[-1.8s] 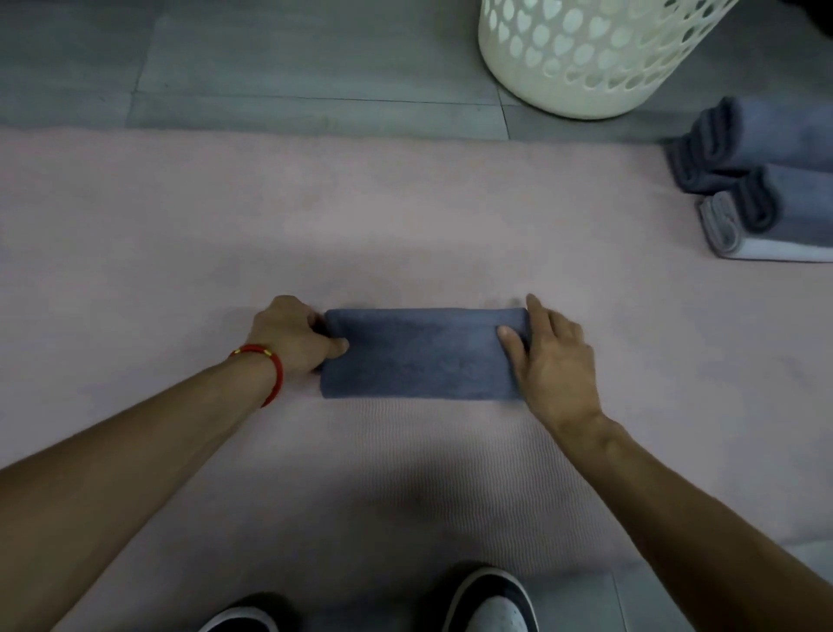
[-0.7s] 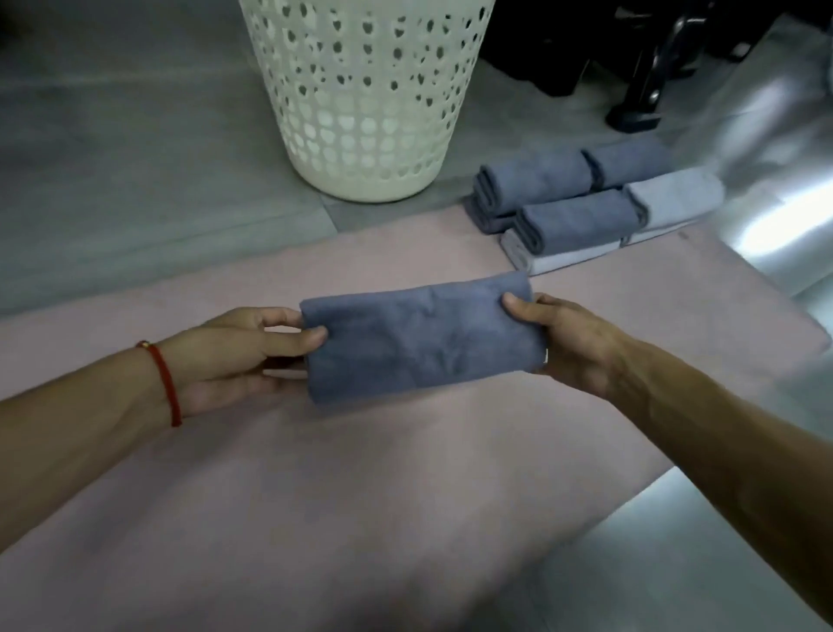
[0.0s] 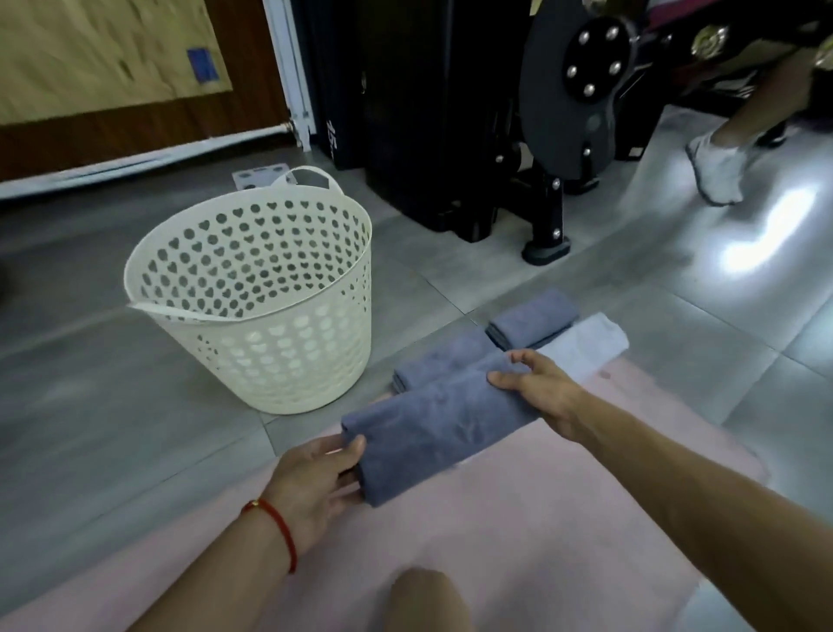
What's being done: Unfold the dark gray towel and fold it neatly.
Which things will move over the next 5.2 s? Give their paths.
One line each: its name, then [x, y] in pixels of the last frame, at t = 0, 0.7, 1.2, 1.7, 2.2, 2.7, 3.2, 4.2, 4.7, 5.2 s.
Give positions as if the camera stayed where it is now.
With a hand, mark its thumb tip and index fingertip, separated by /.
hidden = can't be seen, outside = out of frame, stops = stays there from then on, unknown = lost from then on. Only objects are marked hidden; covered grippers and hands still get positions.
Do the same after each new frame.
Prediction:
dark gray folded towel: [442, 424] [445, 357] stops
left hand: [368, 442]/[375, 442] [405, 363]/[404, 380] [436, 382]/[427, 357] [439, 377]/[432, 347] [311, 510]/[291, 464] outside outside outside outside outside
right hand: [483, 374]/[496, 363] [474, 322]/[486, 312] [439, 348]/[448, 324] [439, 349]/[447, 321] [328, 486]/[322, 439] outside outside outside outside outside

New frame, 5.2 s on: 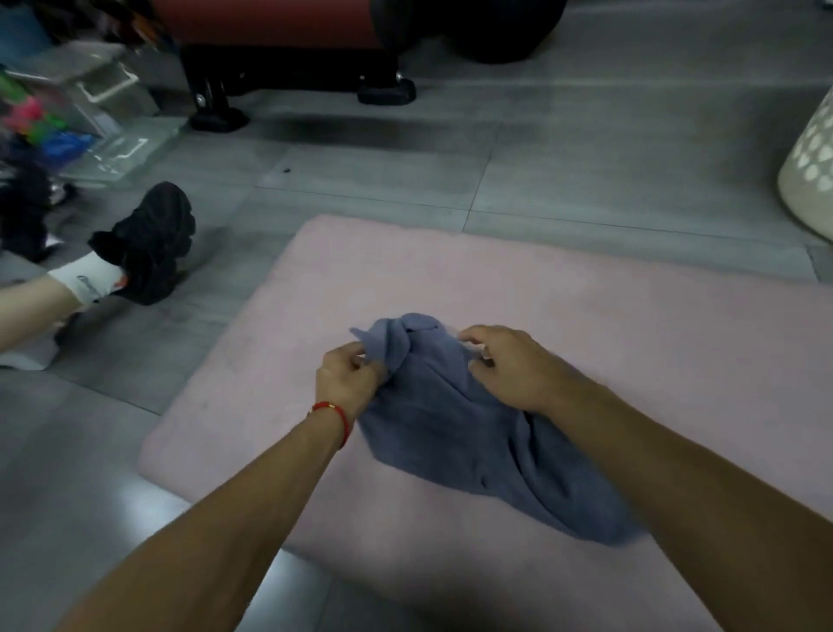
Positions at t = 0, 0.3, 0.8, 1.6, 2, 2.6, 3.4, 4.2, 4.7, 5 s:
dark gray towel with white logo: [475, 430] [470, 424] [465, 333] [818, 420] outside outside [770, 451] [642, 457] [604, 448] [596, 443]
left hand: [376, 366]/[373, 377] [352, 334]/[365, 335] [306, 209]/[309, 194] [828, 156]/outside outside [604, 443]/[605, 389] [489, 457]/[486, 431] [409, 474]/[418, 459] [335, 465]/[341, 474] [336, 469]/[342, 462]
right hand: [480, 361]/[460, 338] [397, 336]/[370, 318] [505, 241]/[521, 240] outside outside outside [608, 420]/[610, 373] [512, 329]/[519, 319] [428, 325]/[429, 321] [446, 352]/[429, 334]

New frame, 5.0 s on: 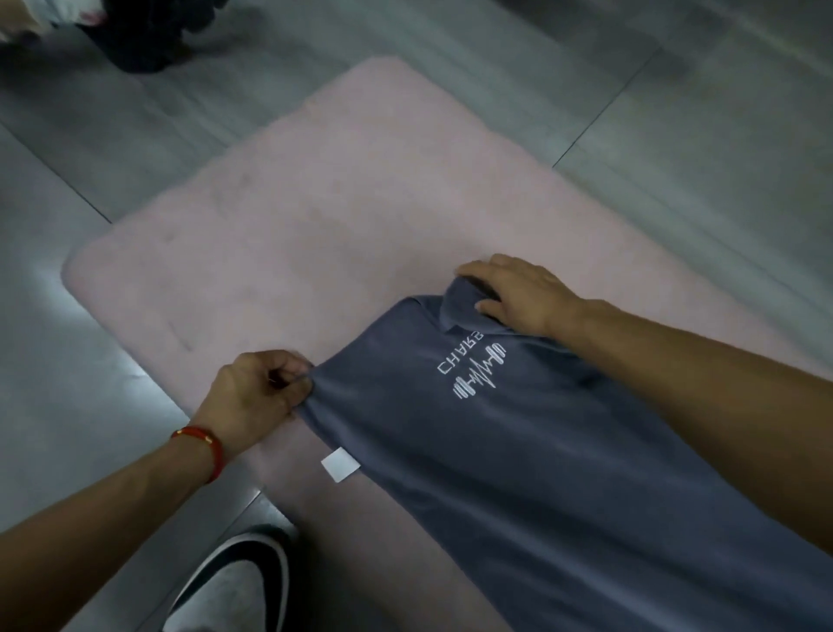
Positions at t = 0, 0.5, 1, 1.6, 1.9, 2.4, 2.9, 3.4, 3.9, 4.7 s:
dark gray towel with white logo: [599, 482] [553, 398] [473, 380] [529, 425] [529, 425] [529, 425] [529, 425] [596, 462] [615, 511] [600, 527]
left hand: [303, 382]/[313, 379] [276, 323]/[283, 324] [206, 279]/[211, 278] [376, 390]/[370, 347] [519, 438]/[553, 389] [597, 619]/[637, 579] [291, 307]/[290, 275] [351, 333]/[350, 302] [591, 380]/[604, 367] [755, 342]/[798, 348]
right hand: [478, 306]/[467, 274] [502, 142]/[506, 136] [420, 164]/[412, 127] [592, 412]/[604, 373] [778, 605]/[798, 566] outside [453, 491]/[437, 438] [459, 442]/[455, 408] [591, 533]/[597, 543] outside

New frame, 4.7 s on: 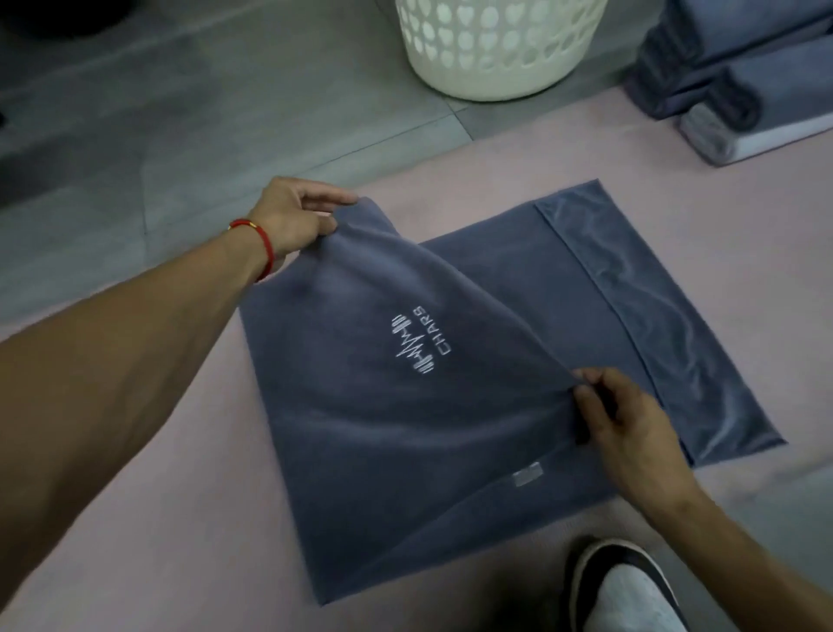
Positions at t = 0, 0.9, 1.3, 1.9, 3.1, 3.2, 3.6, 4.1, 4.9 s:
dark gray towel with white logo: [475, 384] [496, 378] [487, 365] [482, 367] [111, 60] [112, 64] [190, 98] [301, 257] [363, 386]
left hand: [326, 229]/[347, 203] [568, 182]/[580, 183] [596, 190]/[599, 185] [565, 177]/[573, 170] outside outside outside [55, 348]/[44, 344] [276, 608]/[250, 552]
right hand: [578, 388]/[568, 387] [765, 430]/[771, 426] [759, 444]/[773, 440] [781, 437]/[785, 436] outside outside outside [484, 127]/[490, 132] [584, 415]/[585, 399]

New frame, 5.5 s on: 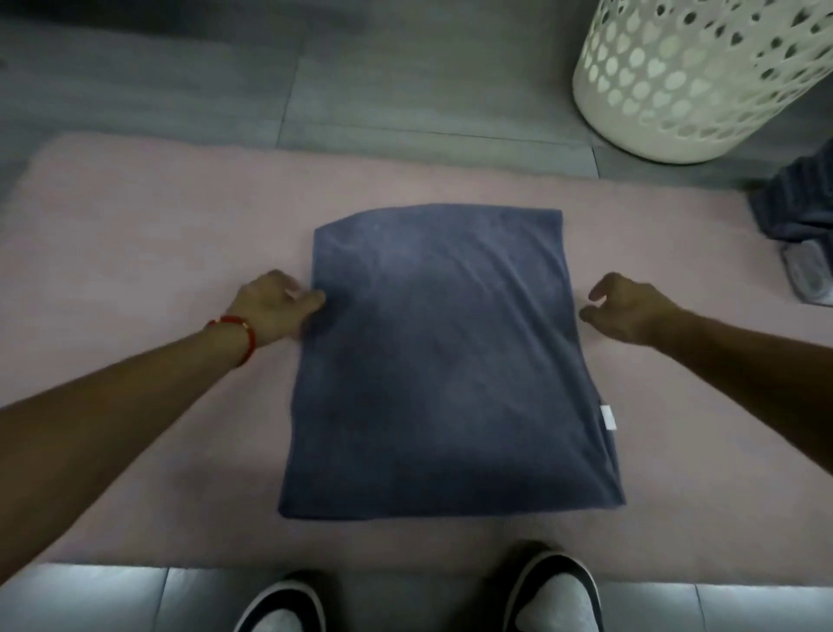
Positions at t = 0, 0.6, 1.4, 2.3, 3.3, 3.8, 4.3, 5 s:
dark gray towel with white logo: [445, 365] [450, 362] [451, 355] [449, 330] [445, 386] [446, 389] [454, 388] [435, 386]
left hand: [330, 293]/[303, 307] [332, 219]/[339, 214] [327, 193]/[326, 184] [326, 172]/[323, 163] [290, 460]/[297, 455] [305, 484]/[304, 454] [457, 369]/[464, 321] [474, 408]/[485, 359]
right hand: [580, 310]/[599, 299] [538, 218]/[546, 211] [557, 200]/[559, 196] [558, 180]/[570, 177] [639, 467]/[642, 466] [619, 445]/[624, 450] [541, 355]/[555, 312] [562, 374]/[591, 369]

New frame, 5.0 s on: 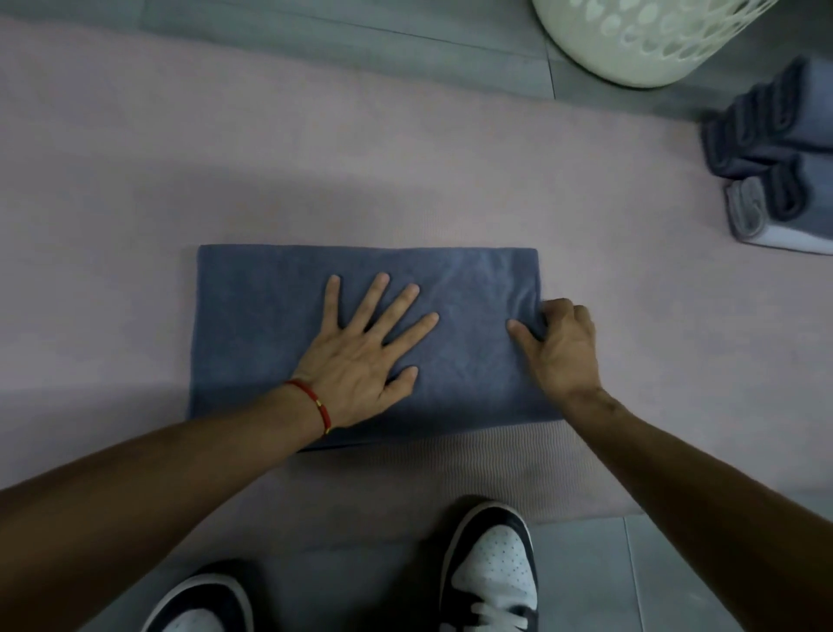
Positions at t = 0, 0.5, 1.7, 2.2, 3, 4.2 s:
dark gray towel with white logo: [371, 341] [373, 343] [291, 353] [298, 352] [327, 339] [425, 326]
left hand: [415, 366]/[427, 310] [371, 399]/[378, 342] [212, 357]/[201, 317] [225, 360]/[207, 335] [261, 318]/[247, 287] [408, 337]/[401, 274]
right hand: [509, 323]/[538, 315] [525, 309]/[525, 317] [357, 310]/[367, 264] [332, 273]/[359, 230] [398, 282]/[413, 269] [445, 391]/[433, 316]

